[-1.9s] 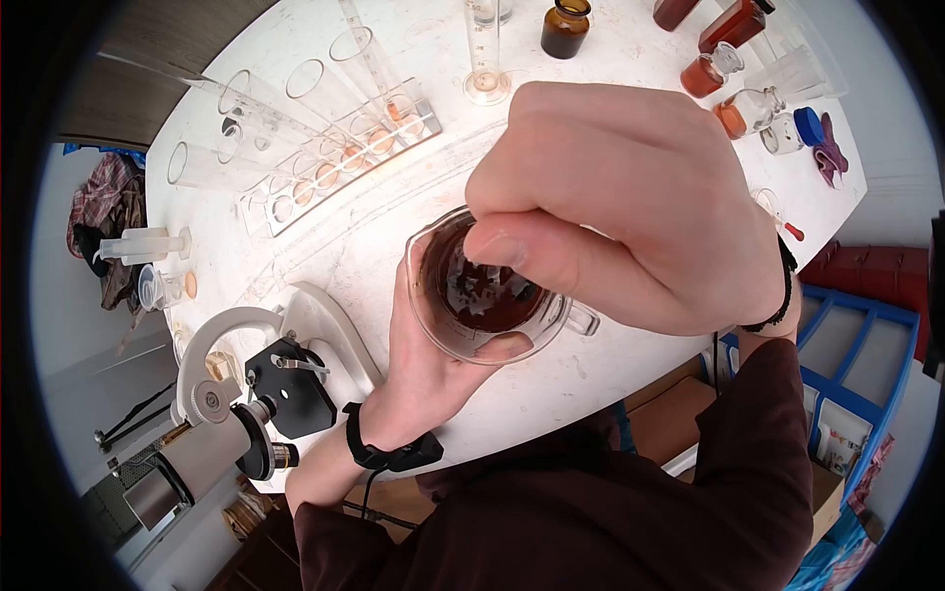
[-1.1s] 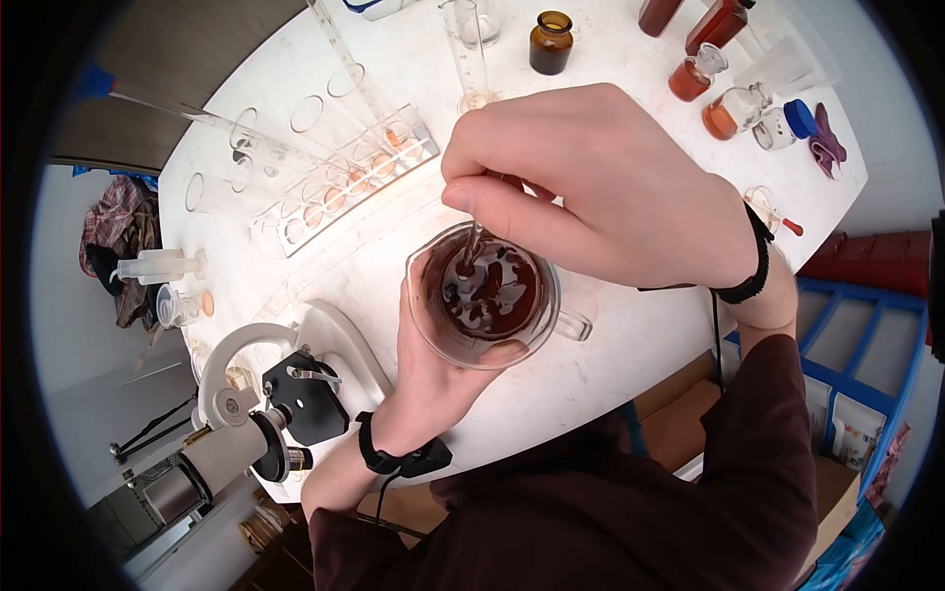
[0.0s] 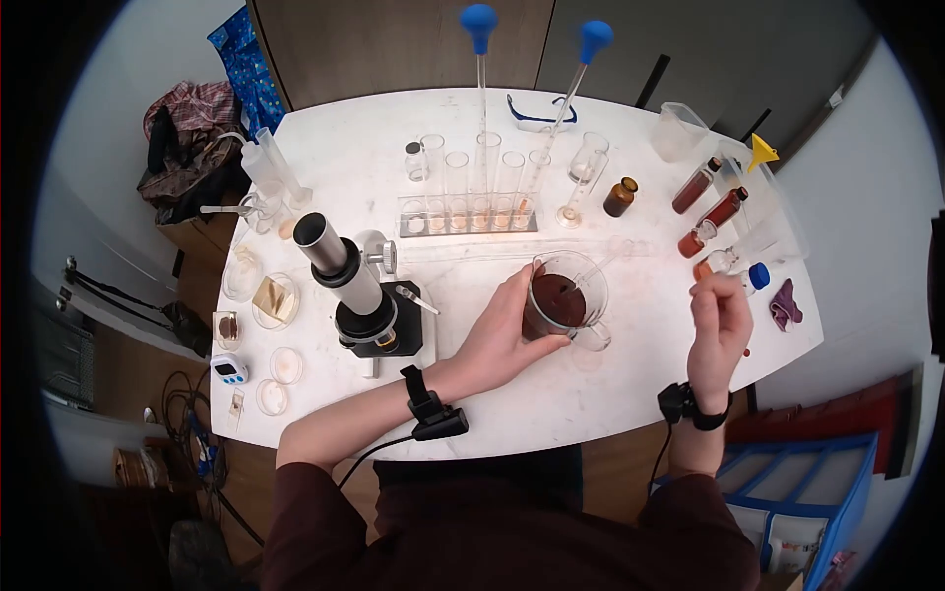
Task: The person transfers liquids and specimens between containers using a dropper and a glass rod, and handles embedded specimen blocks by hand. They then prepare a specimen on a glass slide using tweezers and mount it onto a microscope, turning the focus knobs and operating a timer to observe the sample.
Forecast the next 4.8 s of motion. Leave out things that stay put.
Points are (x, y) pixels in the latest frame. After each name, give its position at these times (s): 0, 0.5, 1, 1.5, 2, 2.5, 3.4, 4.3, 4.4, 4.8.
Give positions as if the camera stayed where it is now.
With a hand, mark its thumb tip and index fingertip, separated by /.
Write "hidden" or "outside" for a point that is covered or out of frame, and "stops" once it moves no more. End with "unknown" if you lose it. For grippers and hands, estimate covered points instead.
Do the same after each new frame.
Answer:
glass beaker with handle holding dark red liquid: (563, 300) (562, 300) (573, 300) (635, 275) (652, 271) (654, 257) stops
glass stirring rod: (595, 269) (595, 269) (595, 269) (595, 269) (595, 269) (595, 269) (595, 269) (595, 269) (595, 269) (695, 246)
left hand: (562, 339)/(533, 262) (562, 340)/(532, 260) (565, 346)/(532, 265) (578, 370)/(583, 322) (552, 512)/(576, 478) (526, 503)/(529, 478) (530, 496)/(525, 477) stops
right hand: (690, 290)/(690, 288) (610, 329)/(596, 334) (611, 331)/(605, 357) (668, 311)/(658, 333) (680, 300)/(669, 320) (679, 287)/(670, 306) (677, 288)/(666, 305) (714, 277)/(704, 272) (728, 259)/(717, 253) (718, 228)/(707, 229)

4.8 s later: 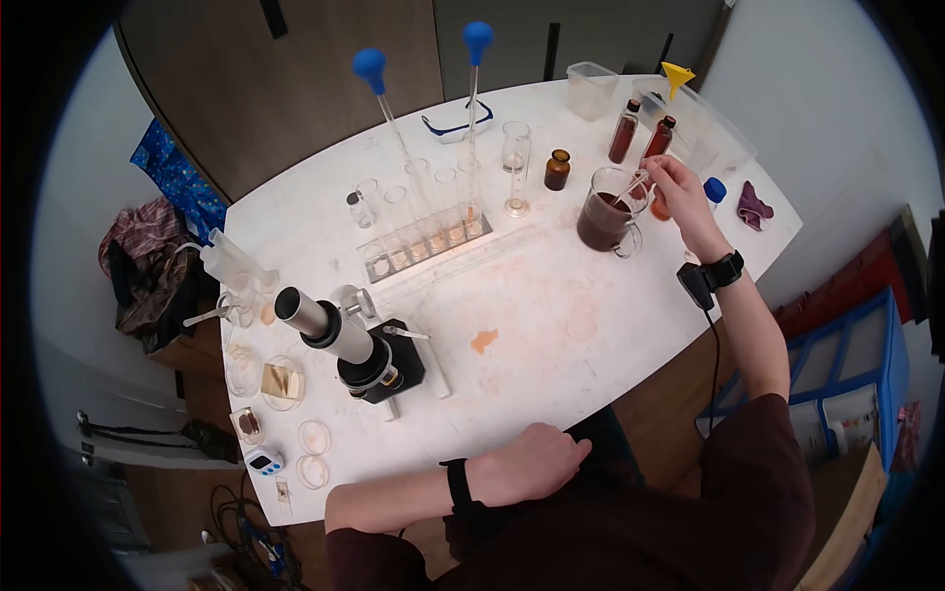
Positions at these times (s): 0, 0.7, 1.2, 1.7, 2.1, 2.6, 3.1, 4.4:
glass stirring rod: (629, 188) (669, 173) (622, 123) (596, 126) (583, 132) stops
left hand: (576, 467)/(568, 456) (578, 464)/(569, 454) (578, 464)/(570, 454) (578, 465)/(569, 454) (577, 464)/(568, 454) (575, 464)/(568, 454) (574, 465)/(568, 454) (592, 450)/(577, 442)
right hand: (654, 163)/(644, 168) (710, 129)/(700, 139) (670, 95)/(659, 104) (622, 93)/(618, 105) (596, 103)/(598, 111) (588, 109)/(594, 115) (644, 99)/(645, 115) (748, 129)/(749, 138)

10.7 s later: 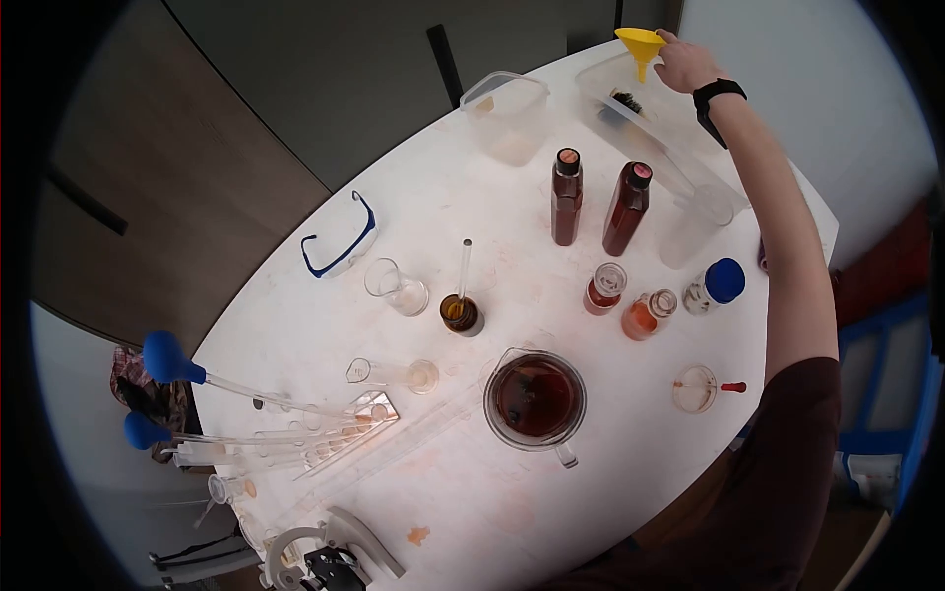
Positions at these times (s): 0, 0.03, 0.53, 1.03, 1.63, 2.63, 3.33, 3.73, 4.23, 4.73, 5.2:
yellow plastic funnel: hidden hidden hidden outside outside outside (510, 465) (509, 465) (512, 456) (508, 446) (500, 425)

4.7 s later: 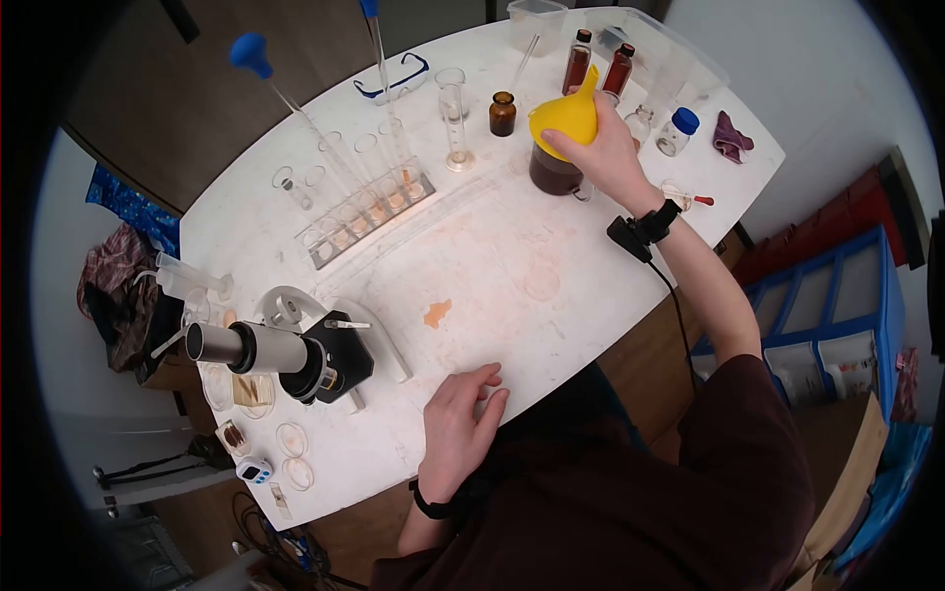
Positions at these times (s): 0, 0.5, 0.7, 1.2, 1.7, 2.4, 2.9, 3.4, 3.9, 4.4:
black and white microscope: (316, 352) (316, 352) (316, 352) (316, 352) (316, 352) (316, 352) (316, 352) (308, 355) (308, 341) (259, 307)
left hand: (502, 393)/(495, 370) (502, 393)/(496, 371) (503, 394)/(497, 371) (501, 395)/(497, 371) (501, 394)/(496, 370) (460, 424)/(455, 408) (310, 404)/(286, 380) (313, 392)/(289, 370) (318, 376)/(297, 354) (323, 387)/(305, 364)
right hand: (549, 135)/(577, 95) (543, 120)/(575, 80) (546, 118)/(579, 81) (548, 110)/(575, 79) (602, 79)/(619, 51) (337, 300)/(286, 251) (365, 297)/(320, 268) (380, 280)/(331, 262) (380, 277)/(329, 266) (377, 262)/(334, 252)

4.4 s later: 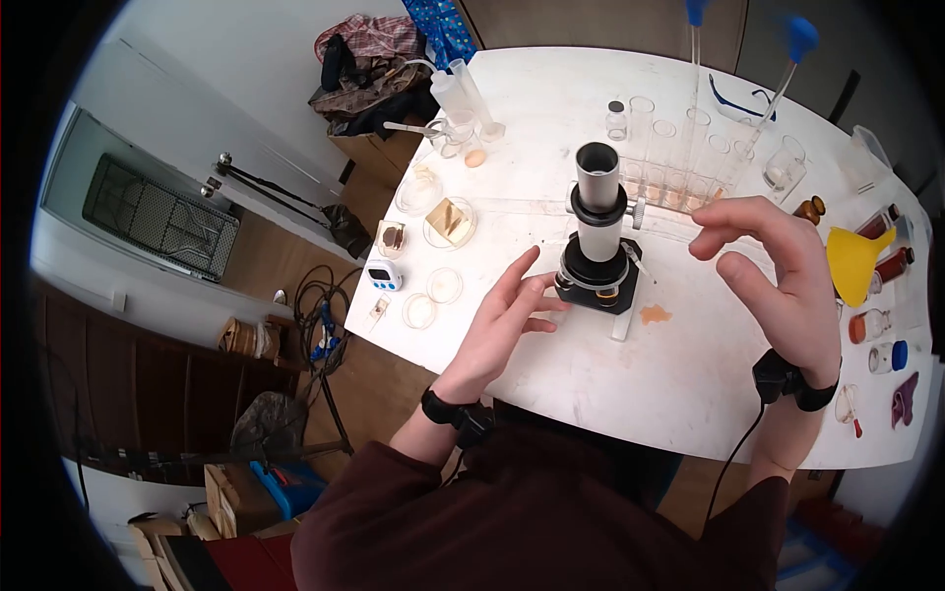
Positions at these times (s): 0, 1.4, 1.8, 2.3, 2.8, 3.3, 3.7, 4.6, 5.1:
clear resin block with wheat ear: (449, 222) (667, 329) (732, 285) (709, 258) (696, 252) (693, 253) (710, 228) (706, 221) (723, 217)
left hand: (538, 284)/(533, 251) (595, 287)/(685, 207) (709, 194)/(745, 170) (678, 157)/(734, 165) (657, 150)/(728, 166) (680, 160)/(744, 186) (692, 177)/(747, 179) (667, 161)/(740, 174) (727, 244)/(715, 157)
right hand: (722, 262)/(702, 222) (698, 445)/(827, 265) (738, 342)/(832, 223) (709, 278)/(788, 171) (699, 281)/(804, 170) (720, 281)/(804, 200) (760, 292)/(787, 167) (724, 275)/(788, 146) (738, 259)/(801, 162)

